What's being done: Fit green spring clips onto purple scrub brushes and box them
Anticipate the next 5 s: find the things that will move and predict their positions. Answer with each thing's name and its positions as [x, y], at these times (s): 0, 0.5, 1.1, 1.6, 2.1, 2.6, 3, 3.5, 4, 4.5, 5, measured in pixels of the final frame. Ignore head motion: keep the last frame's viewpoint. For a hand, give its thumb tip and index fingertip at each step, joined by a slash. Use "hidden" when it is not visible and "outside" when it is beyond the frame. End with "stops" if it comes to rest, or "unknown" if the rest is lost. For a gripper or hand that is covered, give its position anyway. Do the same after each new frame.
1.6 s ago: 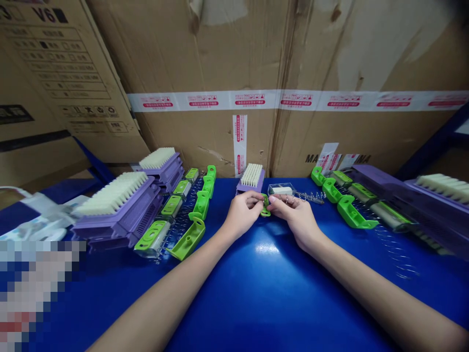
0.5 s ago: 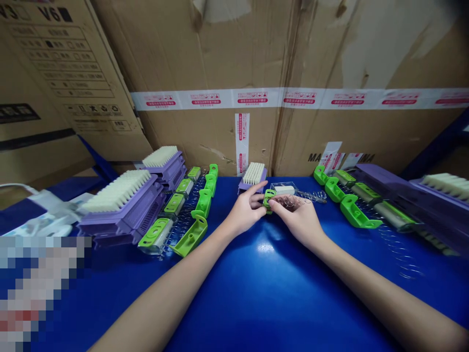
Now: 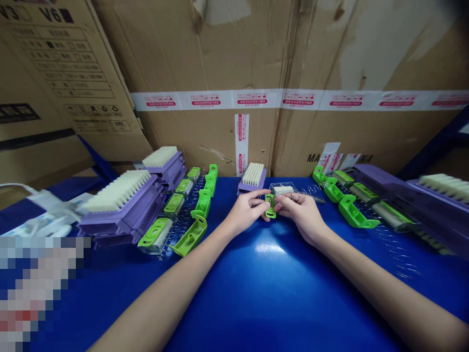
green plastic clip: [270, 205] [270, 208] [270, 205] [269, 205] [270, 206] [268, 207] [269, 211] [269, 215] [270, 214] [268, 204] [269, 208]
metal coil spring: [289, 198] [288, 197] [289, 199] [288, 200] [289, 200] [287, 200] [286, 201] [286, 207] [284, 217] [281, 190] [269, 173]
left hand: [272, 205]/[273, 192] [273, 205]/[272, 193] [272, 207]/[270, 192] [271, 207]/[270, 192] [268, 205]/[270, 193] [266, 207]/[270, 195] [267, 207]/[271, 197] [274, 217]/[281, 204] [276, 215]/[279, 200] [274, 210]/[269, 192] [271, 198]/[273, 197]
right hand: [275, 197]/[276, 205] [275, 194]/[276, 203] [274, 196]/[274, 200] [272, 197]/[270, 200] [271, 198]/[273, 210] [269, 202]/[268, 200] [269, 211]/[269, 203] [271, 213]/[271, 210] [271, 214]/[268, 208] [271, 205]/[266, 197] [270, 203]/[267, 192]

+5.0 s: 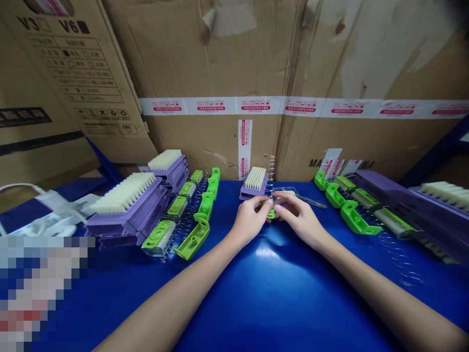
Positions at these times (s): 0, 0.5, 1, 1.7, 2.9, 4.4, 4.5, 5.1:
green plastic clip: [271, 212] [272, 205] [286, 199] [288, 208] [280, 214] [284, 203] [285, 202] [273, 211]
metal coil spring: [271, 178] [272, 185] [276, 196] [273, 201] [270, 200] hidden hidden hidden
left hand: [273, 203]/[275, 202] [270, 199]/[277, 196] [249, 198]/[251, 196] [252, 210]/[256, 191] [257, 210]/[262, 193] [264, 214]/[277, 203] [265, 216]/[276, 206] [274, 219]/[271, 196]
right hand: [273, 208]/[269, 197] [269, 212]/[267, 196] [280, 204]/[281, 193] [280, 212]/[287, 202] [277, 215]/[282, 211] [280, 212]/[281, 192] [280, 211]/[284, 191] [279, 212]/[273, 200]

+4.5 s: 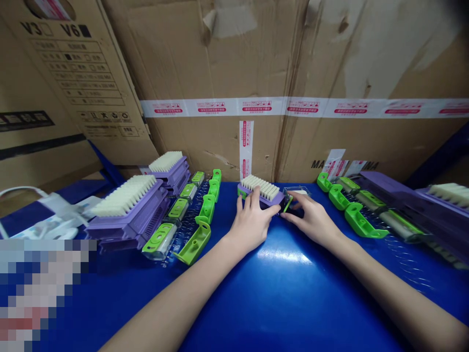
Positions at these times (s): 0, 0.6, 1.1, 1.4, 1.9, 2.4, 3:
green plastic clip: [287, 204] [275, 213] [272, 214] [272, 212] [273, 214] [269, 215] [269, 212]
left hand: [267, 218]/[278, 208] [277, 221]/[273, 198] [271, 220]/[273, 198] [269, 217]/[274, 198] [272, 218]/[274, 197] [273, 219]/[264, 188] [271, 214]/[265, 190]
right hand: [282, 213]/[286, 192] [281, 214]/[275, 202] [280, 214]/[274, 204] [279, 214]/[274, 205] [280, 215]/[276, 202] [281, 215]/[278, 215] [279, 213]/[280, 212]

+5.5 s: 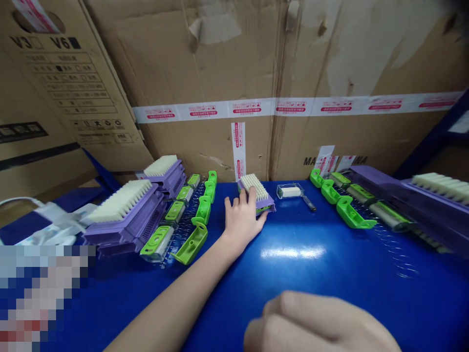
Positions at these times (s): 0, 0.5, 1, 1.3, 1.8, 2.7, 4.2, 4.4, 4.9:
white roller with green ends: [290, 192] [285, 191] [291, 205] [284, 198] [298, 199] [300, 192] [265, 208] stops
clear plastic cover: [289, 190] [282, 190] [291, 202] [280, 194] [289, 191] [287, 206] hidden hidden hidden
left hand: [264, 211]/[252, 187] [260, 208]/[248, 187] [260, 209]/[249, 187] [260, 209]/[248, 187] [259, 209]/[248, 187] [251, 210]/[248, 187] [257, 212]/[255, 189] stops

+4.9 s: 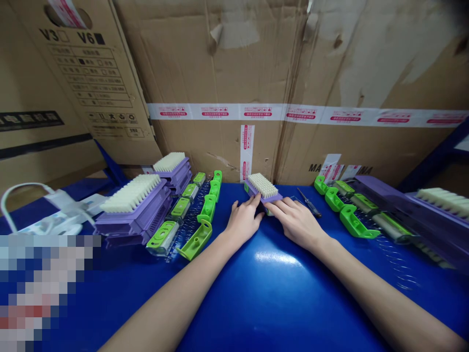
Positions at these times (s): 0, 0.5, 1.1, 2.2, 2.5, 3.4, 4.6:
purple scrub brush: [262, 190] [260, 189] [261, 187] [264, 183] [272, 183] [269, 189] [287, 206]
white roller with green ends: [271, 210] [268, 211] [271, 209] [268, 201] [262, 203] [253, 200] [258, 201]
left hand: [262, 212]/[263, 195] [263, 217]/[268, 204] [264, 213]/[265, 206] [263, 207]/[269, 195] [264, 211]/[263, 191] [259, 204]/[253, 195] [265, 205]/[263, 196]
right hand: [284, 215]/[265, 204] [275, 213]/[264, 207] [288, 212]/[271, 194] [286, 218]/[273, 181] [279, 218]/[266, 182] [289, 215]/[282, 194] [306, 184]/[297, 192]

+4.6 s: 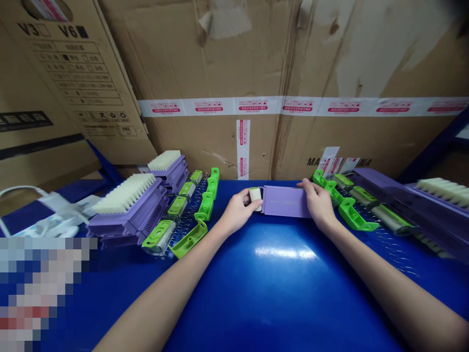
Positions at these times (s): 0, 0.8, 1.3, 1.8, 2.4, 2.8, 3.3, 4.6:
left hand: [262, 201]/[261, 192] [268, 213]/[256, 183] [260, 211]/[256, 191] [259, 210]/[257, 188] [260, 208]/[257, 186] [258, 209]/[257, 192] [259, 212]/[259, 193] [266, 210]/[254, 188]
right hand: [304, 178]/[295, 187] [297, 179]/[292, 186] [296, 181]/[293, 184] [297, 182]/[294, 184] [298, 182]/[295, 185] [297, 182]/[294, 185] [298, 182]/[295, 186] [293, 189]/[288, 183]

